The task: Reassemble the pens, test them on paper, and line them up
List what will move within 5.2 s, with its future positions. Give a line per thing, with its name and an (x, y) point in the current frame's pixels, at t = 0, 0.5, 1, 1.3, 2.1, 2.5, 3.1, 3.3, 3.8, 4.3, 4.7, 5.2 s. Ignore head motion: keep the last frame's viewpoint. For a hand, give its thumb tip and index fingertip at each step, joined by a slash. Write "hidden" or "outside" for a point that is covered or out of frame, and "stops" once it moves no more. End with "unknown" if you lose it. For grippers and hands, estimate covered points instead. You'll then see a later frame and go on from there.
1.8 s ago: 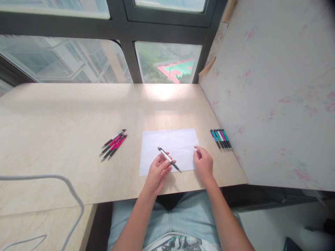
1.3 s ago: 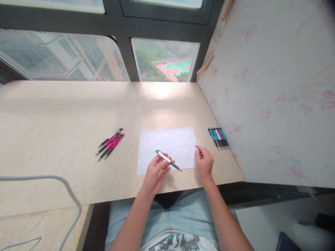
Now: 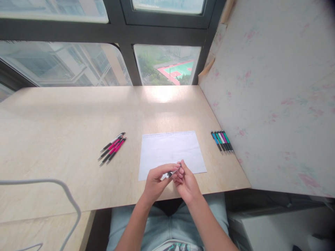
white pen barrel with black clip: (171, 174) (165, 162) (164, 159) (163, 161) (163, 160) (163, 161) (162, 154) (163, 154) (162, 153) (163, 154) (162, 153) (160, 152)
black pen grip section: (179, 162) (179, 161) (177, 159) (177, 161) (177, 159) (176, 160) (176, 152) (177, 154) (176, 154) (176, 153) (176, 153) (180, 150)
left hand: (175, 175)/(176, 170) (164, 160)/(164, 162) (166, 161)/(165, 159) (166, 163)/(164, 160) (164, 163)/(163, 159) (164, 162)/(163, 160) (163, 157)/(162, 154) (165, 157)/(165, 154) (164, 156)/(164, 153) (164, 156)/(163, 152) (163, 155)/(162, 152) (161, 154)/(159, 151)
right hand: (181, 160)/(179, 167) (182, 159)/(179, 159) (181, 159)/(181, 157) (180, 158)/(180, 164) (180, 158)/(179, 160) (179, 159)/(177, 155) (183, 151)/(179, 151) (178, 153)/(180, 156) (179, 151)/(178, 156) (178, 154)/(178, 147) (179, 153)/(179, 150) (182, 151)/(183, 147)

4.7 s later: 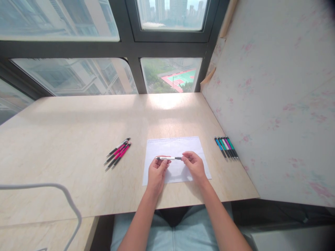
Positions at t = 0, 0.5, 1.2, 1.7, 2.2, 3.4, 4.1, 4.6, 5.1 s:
white pen barrel with black clip: (166, 158) (164, 158) (157, 157) (157, 157) (157, 159) stops
black pen grip section: (180, 158) (183, 156) (181, 151) (191, 147) (189, 150) (185, 147) stops
left hand: (167, 160)/(166, 157) (165, 160)/(163, 156) (157, 160)/(156, 158) (157, 160)/(155, 158) (157, 160)/(156, 158) (159, 160)/(157, 158) (161, 159)/(159, 157) stops
right hand: (182, 158)/(183, 156) (186, 157)/(186, 153) (180, 153)/(181, 148) (191, 149)/(193, 149) (189, 153)/(191, 149) (185, 149)/(187, 150) (182, 154)/(179, 154) (179, 161)/(176, 162) (180, 161)/(178, 163)

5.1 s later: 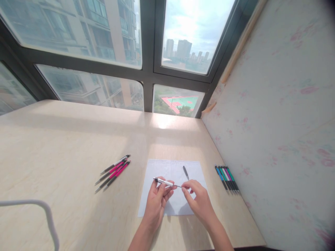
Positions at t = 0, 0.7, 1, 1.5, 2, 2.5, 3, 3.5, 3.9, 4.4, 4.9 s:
white pen barrel with black clip: (164, 182) (158, 181) (158, 181) (165, 182) (159, 181) (161, 181) (168, 185) (169, 184) (164, 186) (165, 187) (169, 176)
thin ink refill: (178, 186) (175, 183) (174, 184) (179, 190) (185, 181) (185, 172) stops
small white pen plunger piece: hidden hidden hidden hidden hidden hidden hidden hidden (182, 183) (182, 176) (182, 176)
left hand: (167, 183)/(163, 181) (161, 182)/(158, 179) (161, 182)/(159, 180) (166, 183)/(163, 181) (161, 182)/(160, 180) (163, 183)/(162, 180) (172, 188)/(170, 184) (174, 187)/(172, 184) (168, 188)/(166, 186) (167, 189)/(166, 189) (171, 181)/(170, 180)
right hand: (185, 188)/(182, 190) (188, 178)/(186, 177) (187, 173)/(185, 171) (187, 194)/(182, 196) (191, 190)/(188, 191) (184, 186)/(181, 186) (183, 190)/(179, 187) (182, 192)/(181, 187) (184, 183)/(183, 187) (193, 181)/(190, 179) (201, 194)/(197, 191)

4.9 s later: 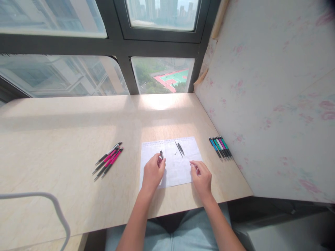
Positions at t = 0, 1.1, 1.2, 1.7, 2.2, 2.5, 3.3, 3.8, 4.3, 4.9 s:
white pen barrel with black clip: (162, 156) (166, 152) (166, 152) (166, 152) (166, 152) (166, 152) (166, 152) (166, 152) (159, 158) (157, 168)
left hand: (164, 161)/(163, 160) (162, 167)/(163, 173) (163, 176)/(163, 182) (168, 183)/(166, 191) (168, 182)/(167, 189) (168, 182)/(167, 190) (169, 182)/(167, 190) (160, 168)/(163, 170) (161, 160)/(162, 158) (157, 169)/(158, 167)
right hand: (194, 166)/(190, 165) (195, 167)/(190, 166) (194, 168)/(190, 171) (183, 172)/(185, 182) (183, 172)/(185, 181) (183, 172)/(185, 182) (183, 172)/(185, 181) (168, 160)/(172, 155) (167, 163)/(166, 162) (177, 165)/(175, 163)

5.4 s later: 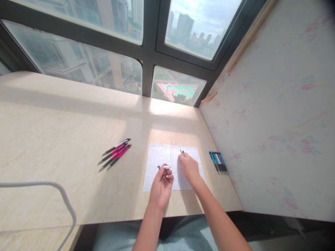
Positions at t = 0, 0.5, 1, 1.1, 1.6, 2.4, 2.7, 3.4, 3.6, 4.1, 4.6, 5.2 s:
thin ink refill: (181, 151) (181, 151) (181, 151) (181, 151) (181, 151) (181, 151) (184, 157) (179, 159) (177, 159) (180, 164) (183, 169) (183, 170)
left hand: (164, 168)/(165, 165) (165, 168)/(165, 165) (170, 169)/(170, 166) (170, 169)/(170, 166) (169, 168)/(170, 166) (164, 168)/(166, 165) (163, 167)/(164, 164) (166, 167)/(167, 165) (166, 167)/(167, 165) (164, 167)/(165, 165) (164, 167)/(165, 165) (171, 169)/(172, 166)
right hand: (182, 160)/(180, 161) (178, 168)/(177, 167) (181, 169)/(179, 169) (180, 169)/(178, 169) (179, 170)/(177, 170) (189, 167)/(187, 167) (188, 165)/(188, 166) (184, 164)/(183, 166) (184, 164)/(183, 165) (189, 167)/(187, 166) (195, 172)/(193, 172) (188, 173)/(187, 173)

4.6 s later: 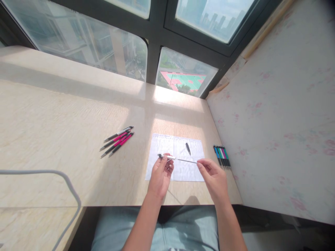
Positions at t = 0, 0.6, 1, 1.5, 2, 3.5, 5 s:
white pen barrel with black clip: (167, 157) (173, 159) (175, 160) (166, 156) stops
thin ink refill: (187, 161) (186, 162) (186, 162) (178, 157) (177, 156) (178, 157) (184, 156)
left hand: (167, 157)/(168, 155) (174, 160)/(176, 157) (177, 161)/(178, 159) (166, 157)/(167, 155) stops
right hand: (199, 165)/(198, 164) (192, 165)/(191, 165) (191, 162)/(190, 167) (192, 155)/(189, 150) (190, 151)/(185, 146) (190, 152)/(187, 150) (196, 159)/(196, 158)

